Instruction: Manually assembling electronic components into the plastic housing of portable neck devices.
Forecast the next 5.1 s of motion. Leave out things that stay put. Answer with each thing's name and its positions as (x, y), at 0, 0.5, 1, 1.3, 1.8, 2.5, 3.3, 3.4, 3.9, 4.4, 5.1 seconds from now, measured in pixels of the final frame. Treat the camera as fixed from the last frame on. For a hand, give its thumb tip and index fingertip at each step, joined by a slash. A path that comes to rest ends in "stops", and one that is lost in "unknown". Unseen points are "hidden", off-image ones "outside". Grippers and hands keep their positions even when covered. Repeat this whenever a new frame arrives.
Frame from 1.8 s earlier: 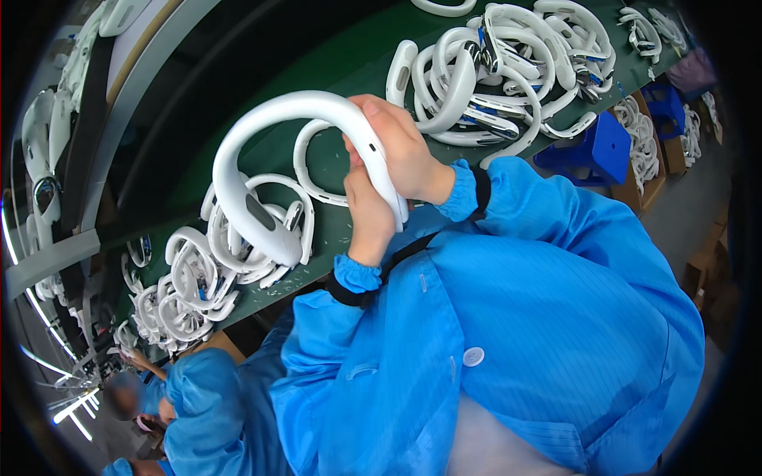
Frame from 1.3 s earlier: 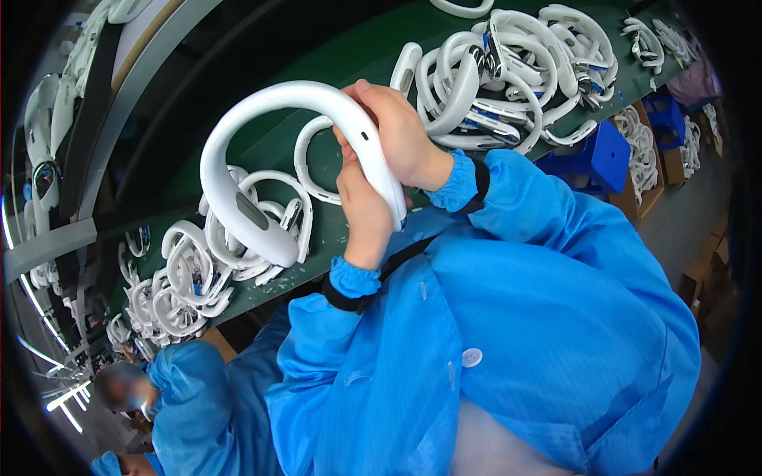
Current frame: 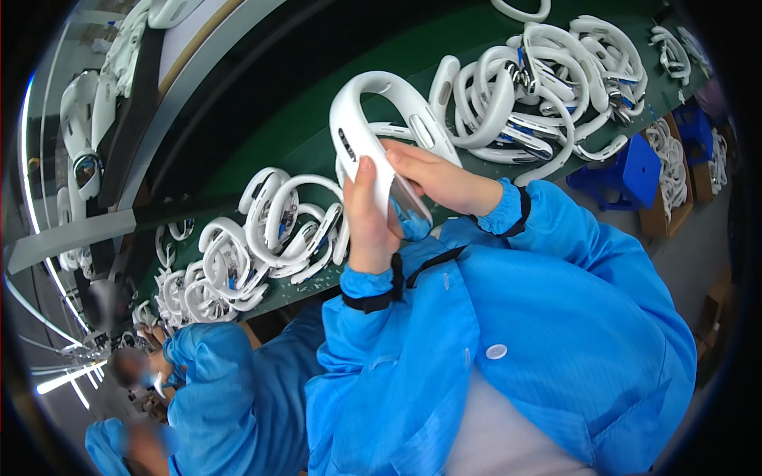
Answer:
closed white neck fan: (369, 86) (295, 112) (343, 82) (347, 77) (347, 77) (347, 77) (347, 77) (347, 77) (347, 77) (347, 77) hidden
open white neck fan with circuit board and blue battery: (321, 230) (321, 230) (328, 227) (326, 226) (291, 225) (308, 203) (304, 196) (307, 198) (313, 197) stops
left hand: (354, 162)/(382, 151) (318, 229)/(326, 230) (331, 243)/(324, 239) (325, 240)/(316, 236) (297, 239)/(289, 236) (260, 265)/(274, 229) (294, 210)/(333, 162) (303, 211)/(342, 163) (322, 217)/(348, 157) stops
right hand: (385, 167)/(362, 158) (343, 125)/(339, 112) (404, 91)/(396, 73) (396, 126)/(394, 123) (359, 175)/(350, 168) (391, 179)/(381, 182) (375, 198)/(366, 189) (377, 195)/(368, 190) (387, 194)/(380, 192) (384, 191)/(377, 188) (388, 188)/(378, 185)

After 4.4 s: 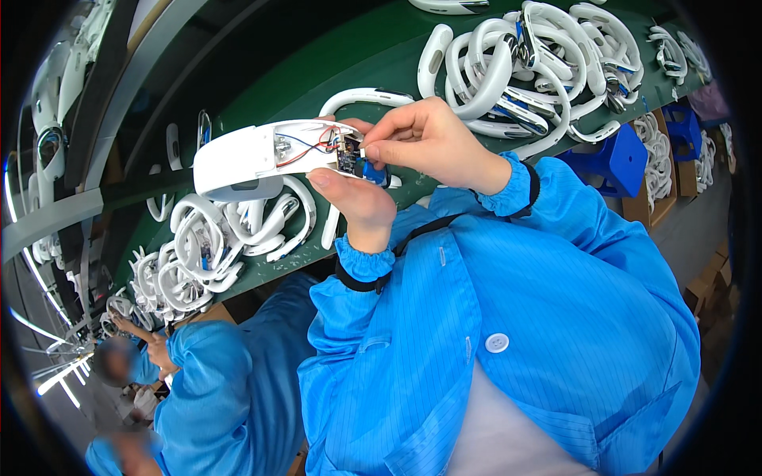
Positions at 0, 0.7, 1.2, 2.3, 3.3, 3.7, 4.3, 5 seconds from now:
open white neck fan with circuit board and blue battery: (293, 152) (294, 151) (295, 153) (296, 156) (296, 161) (294, 164) (322, 157) (304, 163)
left hand: (300, 177)/(328, 113) (302, 175)/(328, 111) (304, 178)/(331, 114) (306, 177)/(329, 116) (303, 179)/(324, 120) (296, 183)/(317, 122) (270, 173)/(334, 121) (263, 188)/(311, 122)
right hand: (373, 153)/(364, 151) (377, 151)/(366, 148) (377, 156)/(369, 153) (377, 158)/(369, 154) (375, 156)/(366, 154) (374, 160)/(364, 157) (388, 173)/(380, 169) (399, 146)/(403, 143)

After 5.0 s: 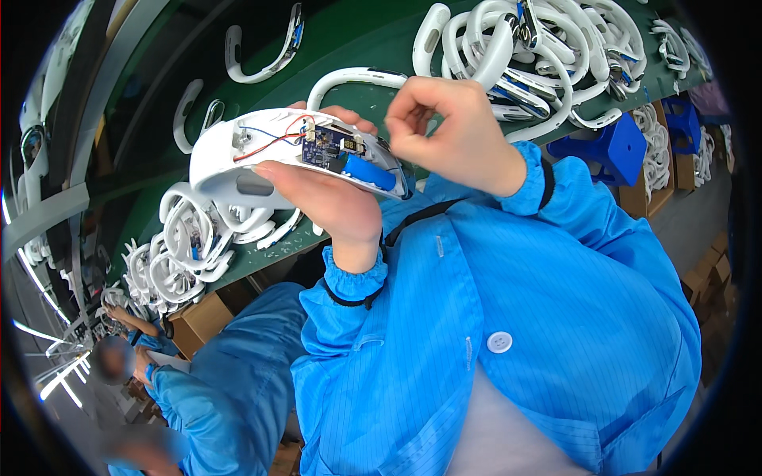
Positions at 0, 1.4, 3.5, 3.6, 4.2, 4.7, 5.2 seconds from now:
open white neck fan with circuit board and blue battery: (289, 145) (349, 134) (382, 140) (381, 143) (356, 168) (318, 194) (272, 215)
left hand: (244, 174)/(297, 102) (280, 133)/(368, 101) (311, 130)/(411, 105) (313, 130)/(411, 110) (281, 240)/(288, 223) (258, 271)/(264, 265) (243, 274)/(248, 270)
right hand: (393, 125)/(397, 122) (411, 160)/(400, 141) (417, 112)/(399, 105) (419, 106)/(403, 102) (358, 124)/(315, 155) (307, 164)/(294, 190) (269, 223)/(275, 210)

